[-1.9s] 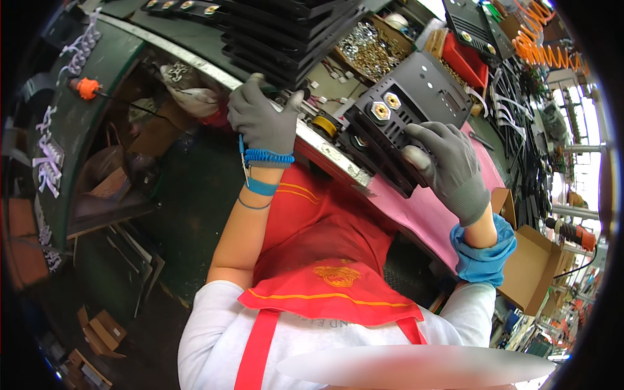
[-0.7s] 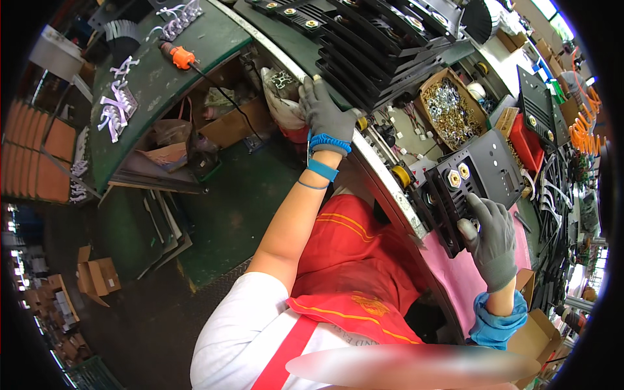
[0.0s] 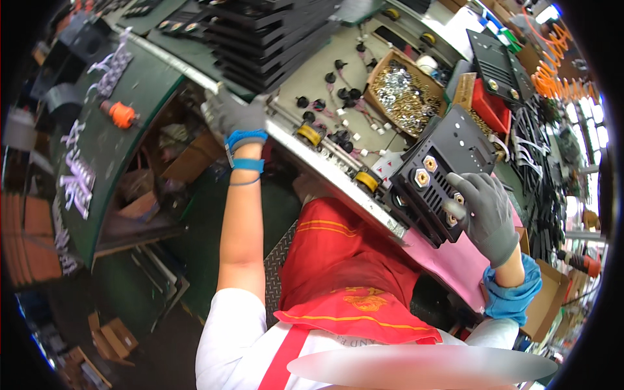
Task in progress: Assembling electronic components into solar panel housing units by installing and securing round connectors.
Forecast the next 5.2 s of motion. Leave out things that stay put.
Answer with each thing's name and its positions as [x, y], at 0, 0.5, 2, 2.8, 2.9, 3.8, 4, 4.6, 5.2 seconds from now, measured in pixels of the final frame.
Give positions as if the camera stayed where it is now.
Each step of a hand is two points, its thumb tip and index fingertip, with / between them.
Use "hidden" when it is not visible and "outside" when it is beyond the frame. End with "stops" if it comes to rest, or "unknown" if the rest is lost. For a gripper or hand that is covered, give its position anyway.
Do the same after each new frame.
tall stack of assembled black panels: [268, 39] [252, 32] [257, 43] [277, 24] stops
small stack of blank black panels: hidden hidden outside [481, 243] [480, 240] [479, 253] stops
round black connector with brass core: hidden hidden hidden hidden hidden [510, 289] [491, 292] [446, 288] [438, 298]
silver hex nut with black collar: hidden hidden hidden hidden hidden hidden hidden [452, 292] [439, 303]
left hand: [264, 95]/[220, 82] [252, 104]/[221, 84] [255, 118]/[232, 108] [398, 222]/[416, 208] [421, 266]/[451, 265] [456, 282]/[461, 275] [455, 282]/[462, 274] [435, 302]/[440, 285] [426, 290]/[437, 287]
right hand: [447, 204]/[457, 175] [421, 3]/outside outside [443, 276]/[457, 266] [436, 273]/[451, 262] [501, 289]/[518, 279] [479, 293]/[502, 279] [438, 301]/[460, 284] [479, 290]/[487, 282]

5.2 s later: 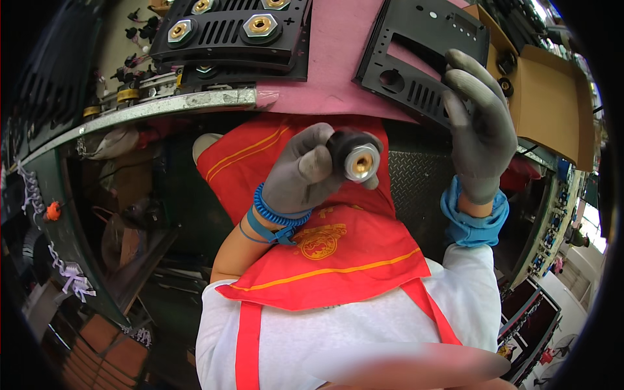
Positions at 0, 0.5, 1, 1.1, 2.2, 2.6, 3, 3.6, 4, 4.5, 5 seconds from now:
round black connector with brass core: [353, 156] [341, 137] [269, 196] [294, 204] [384, 185] [449, 209] [459, 218] [465, 219] [472, 215] [447, 206] [385, 165]
silver hex nut with black collar: [362, 163] hidden hidden hidden hidden hidden hidden [421, 207] [394, 213] [456, 210] [399, 179]
left hand: [316, 155]/[338, 140] [302, 138]/[338, 121] [235, 188]/[273, 166] [259, 204]/[293, 183] [383, 163]/[394, 176] [457, 195]/[449, 204] [463, 209]/[456, 216] [468, 211]/[463, 217] [476, 205]/[469, 213] [448, 191]/[449, 199] [372, 139]/[388, 163]
right hand: [438, 107]/[439, 86] [407, 147]/[417, 116] [376, 225]/[376, 223] [367, 230]/[369, 229] [327, 239]/[326, 238] [368, 227]/[364, 228] [415, 222]/[414, 223] [422, 206]/[422, 209] [396, 211]/[395, 208] [457, 208]/[458, 200] [381, 196]/[408, 181]

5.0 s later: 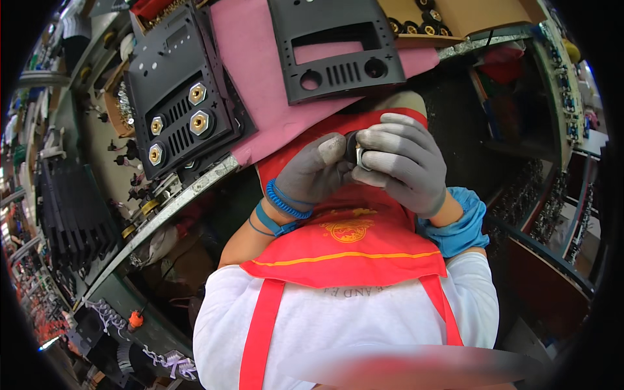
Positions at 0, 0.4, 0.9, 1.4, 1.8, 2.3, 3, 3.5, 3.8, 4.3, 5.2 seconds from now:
black vented housing panel: [333, 41] [333, 41] [331, 45] [339, 64] [326, 68] [327, 59] [330, 59] [324, 68] [294, 71] [290, 67] [290, 67]
round black connector with brass core: [353, 148] [306, 153] [329, 140] [330, 118] [319, 121] [316, 123] [319, 117] [302, 125] [279, 126] [278, 121] [278, 121]
silver hex nut with black collar: [363, 156] [313, 152] [335, 75] [343, 95] [329, 99] [312, 125] [318, 117] [302, 125] [279, 126] [278, 121] [278, 121]
round black connector with brass core: hidden hidden hidden hidden hidden hidden hidden hidden hidden outside [327, 130]
left hand: [329, 138]/[356, 145] [285, 147]/[320, 145] [308, 146]/[331, 137] [316, 134]/[334, 111] [286, 124]/[316, 106] [290, 126]/[313, 111] [289, 127]/[312, 111] [264, 133]/[296, 109] [264, 152]/[289, 132] [345, 188]/[342, 151] [333, 156]/[319, 145]
right hand: [360, 176]/[366, 155] [327, 177]/[314, 147] [345, 87]/[341, 72] [359, 105]/[350, 88] [349, 116]/[337, 97] [338, 122]/[315, 120] [338, 130]/[328, 107] [345, 45]/[353, 37] outside outside [360, 161]/[352, 153]

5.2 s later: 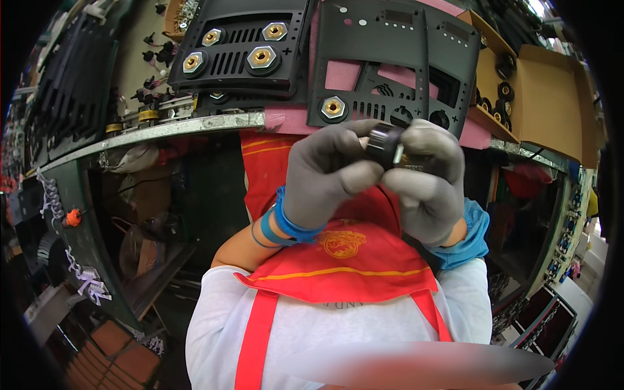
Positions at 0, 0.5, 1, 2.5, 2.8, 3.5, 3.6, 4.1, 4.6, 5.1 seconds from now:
black vented housing panel: [369, 66] [369, 66] [369, 66] [371, 100] [376, 97] [377, 95] [377, 93] [381, 95] [381, 92] [412, 44]
round black connector with brass core: [333, 108] [333, 108] [333, 108] [328, 129] [330, 119] [333, 119] [334, 119] [333, 119] [334, 120] [377, 72]
silver hex nut with black collar: [333, 108] [333, 108] [333, 108] [328, 129] [330, 119] [333, 119] [334, 119] [333, 119] [334, 120] [377, 72]
round black connector with brass core: [385, 146] [377, 164] [359, 159] [394, 155] [396, 144] [403, 143] [402, 143] [405, 146] [404, 149] hidden
silver hex nut with black collar: [400, 153] [384, 167] [396, 114] [380, 123] [396, 143] [401, 142] [400, 142] [405, 146] [399, 146] hidden
left hand: [374, 174]/[369, 155] [344, 150]/[374, 151] [335, 146]/[366, 156] [362, 165]/[390, 151] [367, 121]/[393, 125] [371, 124]/[395, 126] [374, 126]/[399, 128] [376, 123]/[399, 130] [378, 133]/[397, 134] [404, 128]/[413, 118]
right hand: [397, 193]/[399, 182] [420, 143]/[423, 120] [392, 135]/[400, 110] [394, 144]/[394, 125] [410, 176]/[404, 144] [410, 160]/[409, 135] [406, 160]/[405, 137] [441, 139]/[433, 112] [416, 155]/[399, 131] [391, 142]/[385, 58]

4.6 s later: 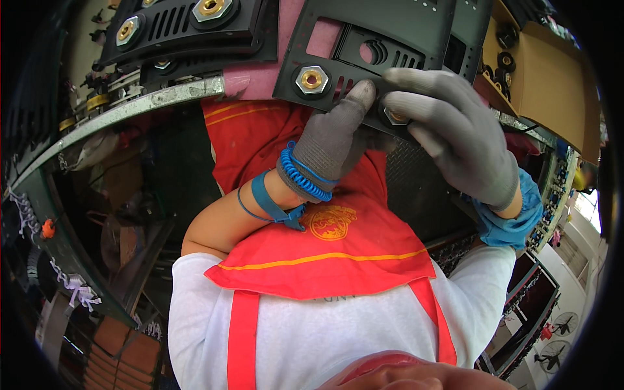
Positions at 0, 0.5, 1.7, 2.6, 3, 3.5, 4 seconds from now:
black vented housing panel: [369, 47] outside outside stops
round black connector with brass core: [312, 80] [392, 23] outside stops
silver hex nut with black collar: [312, 80] [392, 23] outside stops
round black connector with brass core: [396, 113] hidden outside outside outside outside hidden
silver hex nut with black collar: [396, 113] hidden outside outside outside outside hidden
round black connector with brass core: hidden hidden hidden [455, 57] [409, 87] [372, 111] [338, 136]
left hand: [367, 95]/[389, 96] [414, 97]/[422, 84] [399, 98]/[408, 84] [417, 108]/[423, 66] [410, 128]/[394, 93] [337, 116]/[357, 99] [309, 125]/[341, 114]
right hand: [419, 127]/[401, 98] [393, 113]/[398, 2] [489, 15]/outside [500, 81]/[438, 25] [439, 88]/[415, 60] [385, 172]/[375, 162] [354, 171]/[362, 143]

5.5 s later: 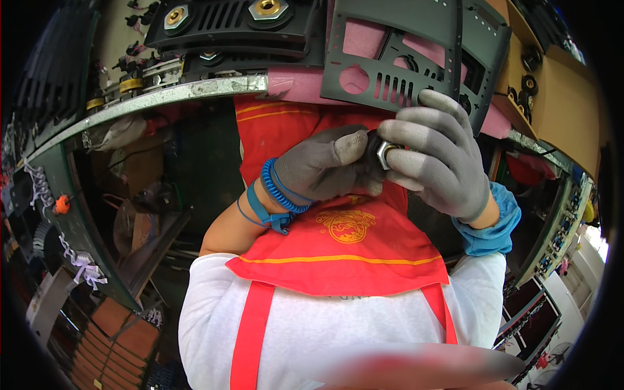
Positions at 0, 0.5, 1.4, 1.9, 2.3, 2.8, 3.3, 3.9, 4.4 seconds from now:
black vented housing panel: [392, 44] [397, 48] [349, 15] [356, 17] [358, 11] [391, 44] [404, 53] [403, 55] [397, 63]
round black connector with brass core: [376, 154] [342, 120] [296, 74] hidden hidden hidden [369, 106] [362, 108] [352, 100]
silver hex nut with black collar: [387, 155] [390, 72] hidden hidden hidden hidden [375, 104] [369, 106] [352, 100]
left hand: [356, 128]/[390, 151] [317, 120]/[346, 116] [267, 77]/[305, 62] [285, 76]/[316, 80] [281, 75]/[310, 71] [306, 96]/[350, 80] [320, 92]/[368, 90] [316, 88]/[363, 87] [307, 88]/[355, 86]
right hand: [390, 177]/[396, 153] [397, 92]/[405, 76] [341, 80]/[339, 62] [312, 105]/[301, 84] [300, 96]/[304, 73] [356, 120]/[360, 103] [385, 113]/[379, 94] [390, 111]/[368, 84] [470, 53]/[457, 30]

